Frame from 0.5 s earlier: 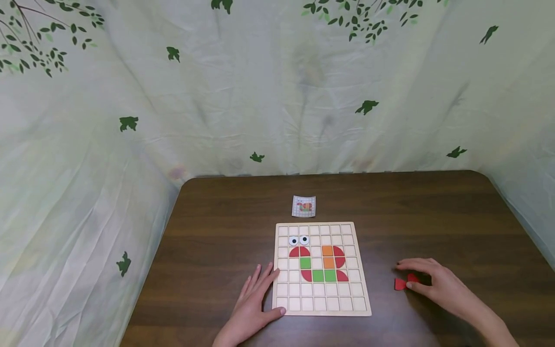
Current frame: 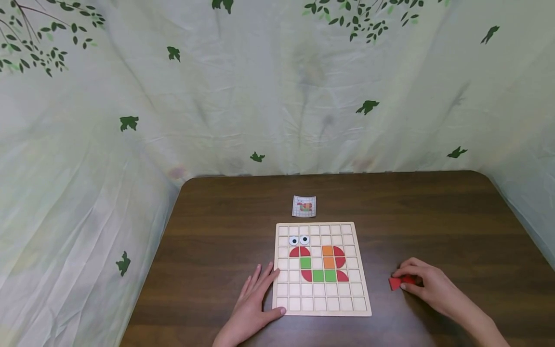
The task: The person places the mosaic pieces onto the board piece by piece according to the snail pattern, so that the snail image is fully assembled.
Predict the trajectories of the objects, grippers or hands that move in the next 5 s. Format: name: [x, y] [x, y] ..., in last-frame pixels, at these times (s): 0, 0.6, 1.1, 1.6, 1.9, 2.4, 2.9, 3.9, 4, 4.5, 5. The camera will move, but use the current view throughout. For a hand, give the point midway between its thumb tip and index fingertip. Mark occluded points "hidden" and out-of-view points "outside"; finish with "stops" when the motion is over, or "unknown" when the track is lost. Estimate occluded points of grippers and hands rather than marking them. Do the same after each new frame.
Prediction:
red quarter-circle mosaic piece: [407, 280] [402, 276] [399, 270] [367, 255] [346, 250] [322, 247] [316, 250] stops
right hand: [389, 283] [389, 279] [383, 273] [354, 257] [336, 250] [313, 247] [308, 250] [309, 250] [310, 249] [338, 255] [372, 273]

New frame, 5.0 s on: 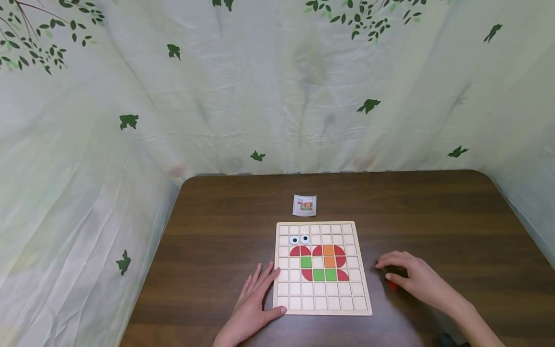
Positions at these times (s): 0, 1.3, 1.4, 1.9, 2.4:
red quarter-circle mosaic piece: [393, 284] [369, 265] [364, 260] [334, 254] hidden
right hand: [373, 273] [360, 268] [354, 264] [322, 255] unknown

